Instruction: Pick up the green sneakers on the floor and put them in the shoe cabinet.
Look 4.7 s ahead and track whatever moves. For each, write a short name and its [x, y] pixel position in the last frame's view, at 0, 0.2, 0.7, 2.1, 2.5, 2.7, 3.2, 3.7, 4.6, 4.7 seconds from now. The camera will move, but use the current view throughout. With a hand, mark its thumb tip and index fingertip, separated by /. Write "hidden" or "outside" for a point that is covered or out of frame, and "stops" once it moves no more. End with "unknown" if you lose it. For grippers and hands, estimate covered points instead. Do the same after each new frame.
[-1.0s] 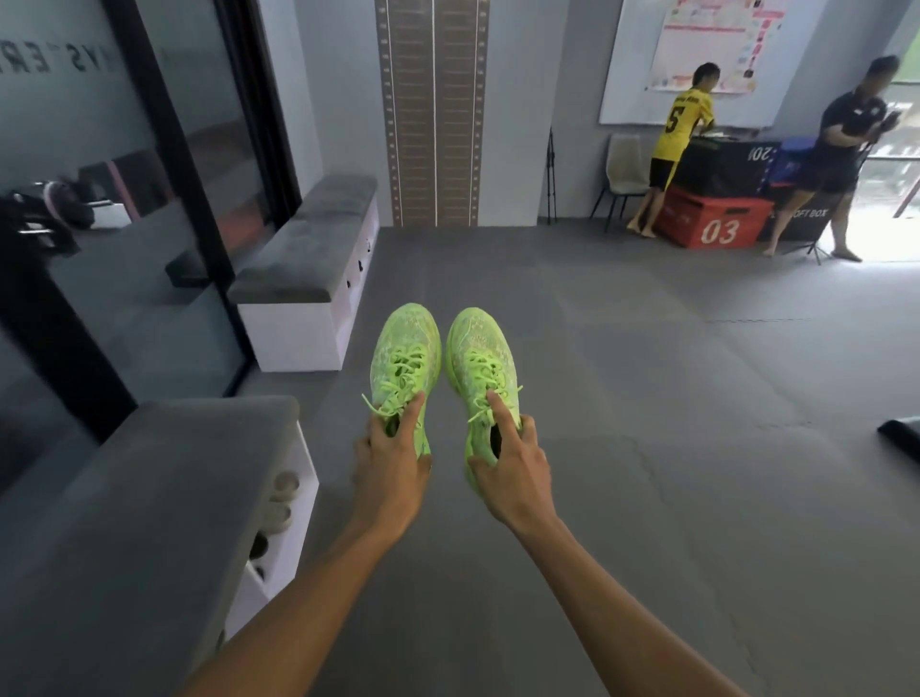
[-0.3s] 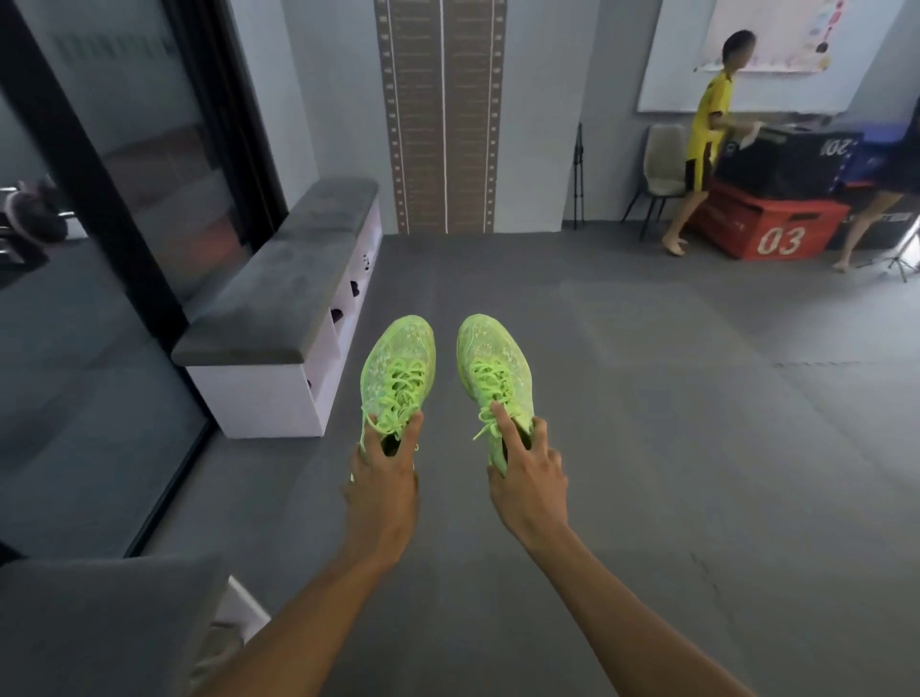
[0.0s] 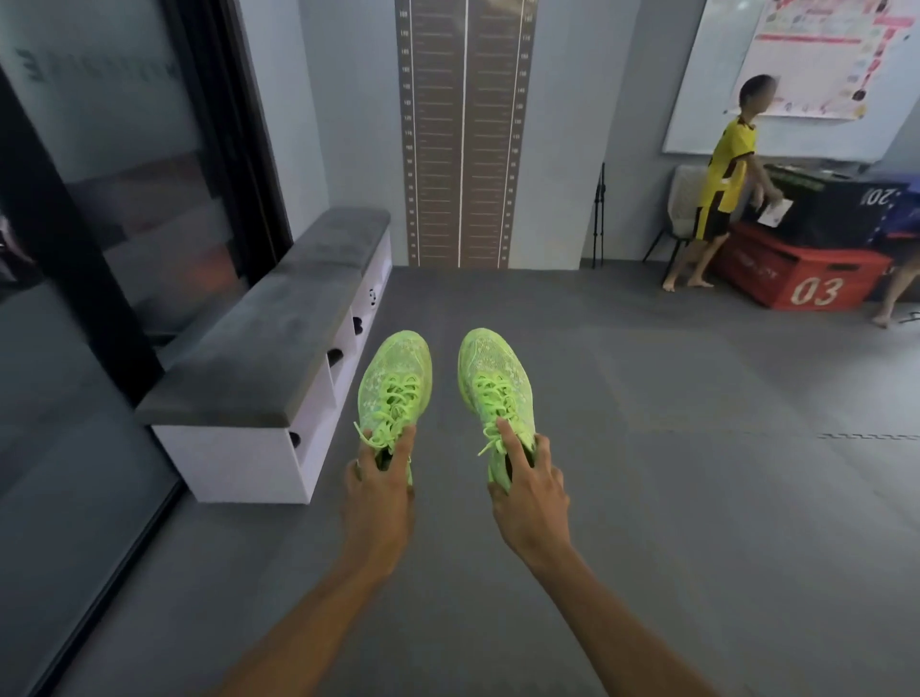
neon green sneaker: [394, 400] [395, 344] [422, 250] [431, 164] [427, 150] [420, 150] [383, 154] [380, 165] [396, 247] [392, 255]
neon green sneaker: [496, 398] [493, 350] [473, 248] [451, 162] [445, 148] [437, 145] [394, 147] [384, 159] [398, 241] [395, 249]
left hand: [409, 478]/[404, 415] [409, 412]/[405, 359] [434, 297]/[430, 262] [438, 184]/[434, 167] [434, 170]/[431, 154] [430, 168]/[425, 153] [398, 168]/[389, 156] [395, 176]/[385, 167] [411, 251]/[401, 248] [406, 259]/[396, 256]
right hand: [491, 474]/[500, 410] [484, 415]/[495, 358] [473, 291]/[477, 255] [452, 183]/[453, 164] [445, 169]/[446, 150] [441, 165]/[440, 147] [403, 164]/[398, 149] [397, 173]/[389, 161] [411, 248]/[402, 243] [406, 256]/[398, 251]

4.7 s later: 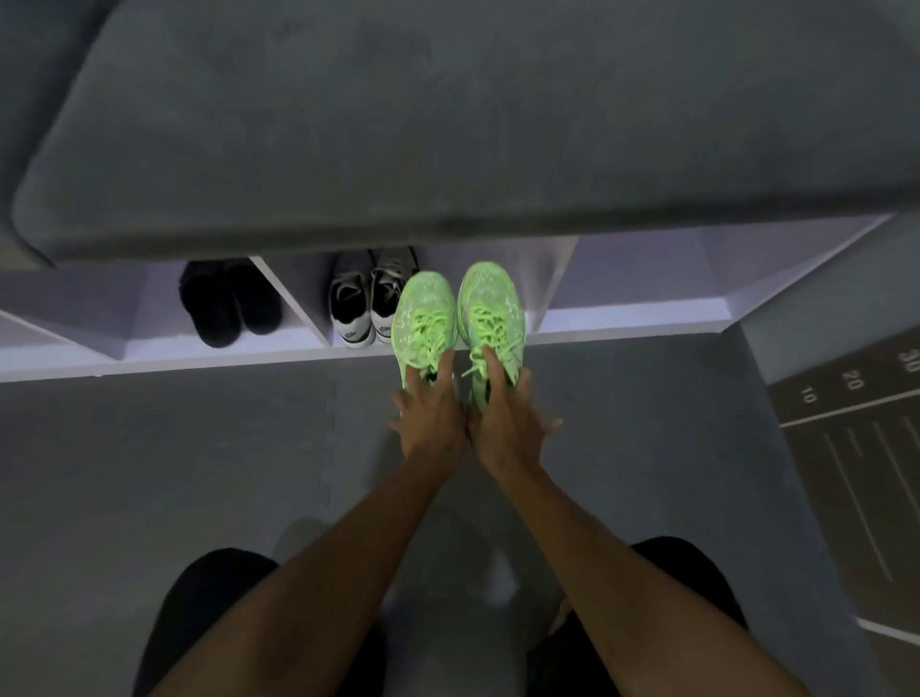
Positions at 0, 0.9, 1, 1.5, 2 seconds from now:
neon green sneaker: [424, 329] [444, 275] stops
neon green sneaker: [492, 325] [484, 272] stops
left hand: [456, 401]/[446, 350] [467, 306]/[457, 275] [467, 306]/[457, 274] [467, 318]/[463, 276] [465, 321]/[464, 275]
right hand: [468, 399]/[487, 344] [467, 304]/[484, 269] [467, 304]/[485, 268] [464, 318]/[478, 272] [464, 323]/[468, 287]

